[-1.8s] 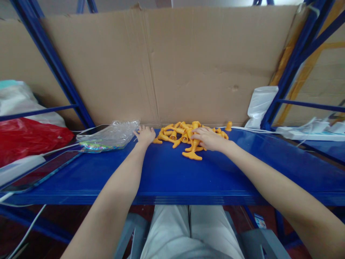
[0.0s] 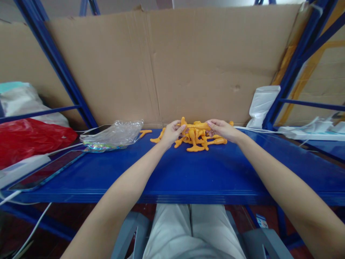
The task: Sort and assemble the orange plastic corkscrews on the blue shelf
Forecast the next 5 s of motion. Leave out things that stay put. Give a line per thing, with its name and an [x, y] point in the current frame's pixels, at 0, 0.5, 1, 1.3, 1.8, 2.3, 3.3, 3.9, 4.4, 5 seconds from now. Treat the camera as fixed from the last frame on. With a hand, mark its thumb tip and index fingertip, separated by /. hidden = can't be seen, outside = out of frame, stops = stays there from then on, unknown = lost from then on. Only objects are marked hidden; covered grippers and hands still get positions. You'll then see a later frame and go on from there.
orange plastic corkscrew sleeve: [202, 126] [202, 126] [200, 126] [202, 125] [202, 124] [202, 125] [204, 131] [237, 118] [240, 127] [235, 126]
left hand: [187, 124]/[185, 123] [186, 125]/[184, 125] [185, 126]/[184, 125] [186, 126]/[184, 125] [186, 125]/[184, 125] [185, 126]/[184, 127] [188, 129]/[186, 130] [182, 128]/[182, 128] [180, 127]/[181, 129] [180, 125]/[180, 127]
right hand: [204, 122]/[205, 127] [204, 130]/[204, 124] [204, 124]/[205, 125] [206, 128]/[206, 123] [206, 129]/[206, 122] [206, 130]/[206, 121] [204, 133]/[204, 129] [232, 122]/[234, 119] [234, 131]/[238, 131] [232, 130]/[234, 130]

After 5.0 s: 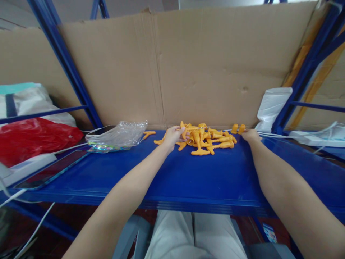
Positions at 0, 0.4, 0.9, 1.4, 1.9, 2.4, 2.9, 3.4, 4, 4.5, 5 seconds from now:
orange T-handle corkscrew: [184, 129] [167, 122] [154, 127] [154, 134] [156, 133] hidden hidden hidden [156, 135] stops
left hand: [184, 127]/[185, 129] [164, 117]/[165, 120] [153, 126]/[154, 123] [154, 137]/[153, 131] [156, 136]/[158, 138] [162, 139]/[163, 140] [167, 142]/[165, 142] [167, 138]/[165, 140] [178, 130]/[181, 129] [189, 137]/[191, 137] [189, 131]/[188, 127]
right hand: [239, 133]/[241, 133] [239, 131]/[240, 131] [241, 133]/[241, 133] [242, 133]/[241, 132] [244, 132]/[241, 130] [237, 120]/[231, 117] [229, 124]/[223, 125] [222, 126]/[217, 128] [217, 127]/[214, 126] [203, 140]/[202, 135] [210, 134]/[209, 129]

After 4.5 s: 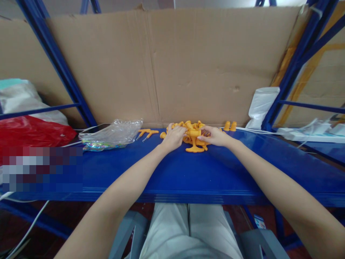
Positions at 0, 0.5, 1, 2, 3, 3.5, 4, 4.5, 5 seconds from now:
orange plastic corkscrew sleeve: [198, 132] [200, 127] [200, 129] [200, 127] [202, 128] [200, 128] [201, 128] [204, 127] [205, 126]
left hand: [183, 134]/[186, 134] [184, 129]/[183, 125] [186, 129]/[182, 133] [186, 128]/[182, 130] [187, 127]/[183, 128] [185, 128]/[183, 127] [184, 127]/[184, 126] [189, 129]/[188, 128] [192, 129]/[189, 129]
right hand: [197, 137]/[196, 133] [203, 131]/[202, 126] [203, 133]/[204, 129] [203, 129]/[203, 128] [203, 121]/[206, 127] [202, 126]/[204, 128] [202, 124]/[204, 127] [206, 122]/[211, 126] [211, 121]/[215, 125]

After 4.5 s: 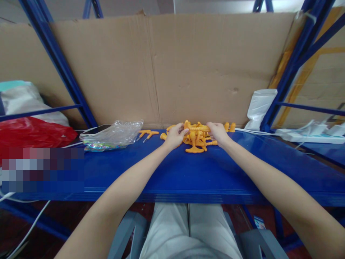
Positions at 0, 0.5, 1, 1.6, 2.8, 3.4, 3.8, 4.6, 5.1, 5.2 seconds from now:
right hand: [206, 123]/[210, 127] [210, 122]/[214, 126] [210, 122]/[214, 126] [208, 122]/[212, 128] [205, 135]/[207, 134] [207, 133]/[206, 131] [201, 132]/[202, 131] [205, 127]/[206, 130] [206, 129]/[205, 125] [208, 129]/[206, 123]

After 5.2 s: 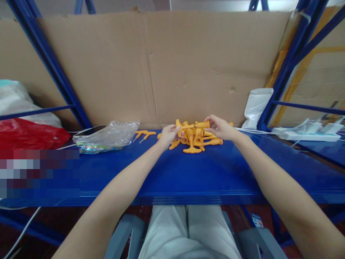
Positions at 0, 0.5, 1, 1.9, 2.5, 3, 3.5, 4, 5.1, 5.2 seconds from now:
orange T-handle corkscrew: [180, 127] [179, 128] [179, 128] [178, 128] [177, 127] [177, 127] [177, 126] [174, 123] [153, 130] [152, 130]
orange plastic corkscrew sleeve: [202, 125] [206, 126] [237, 130] [237, 129] [235, 127] stops
left hand: [181, 125]/[179, 129] [181, 127]/[179, 129] [180, 128]/[180, 129] [179, 128]/[179, 129] [180, 127]/[179, 129] [179, 127]/[179, 129] [179, 126]/[179, 129] [175, 120]/[174, 124] unknown
right hand: [205, 129]/[204, 123] [209, 130]/[207, 124] [235, 133]/[237, 129] [232, 133]/[237, 131] [233, 130]/[237, 130] [236, 129]/[236, 128] [236, 128]/[236, 129] [234, 110]/[233, 106] [225, 125]/[224, 123] [225, 125]/[224, 124]

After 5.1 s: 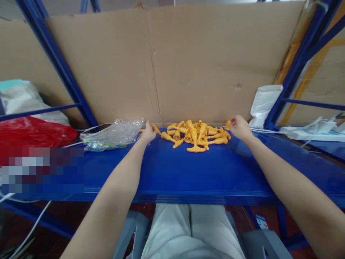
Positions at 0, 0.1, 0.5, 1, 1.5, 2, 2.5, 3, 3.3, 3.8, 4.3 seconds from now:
orange corkscrew with sleeve: [195, 144] [195, 144] [195, 144] [195, 144] [195, 144] [195, 144] [195, 146] [199, 142] [202, 142] stops
orange corkscrew with sleeve: hidden hidden hidden hidden hidden hidden hidden hidden [204, 131] [203, 125] [197, 123]
right hand: [230, 123]/[229, 122] [230, 124]/[229, 122] [229, 125]/[227, 123] [228, 126]/[226, 124] [220, 127]/[218, 127] unknown

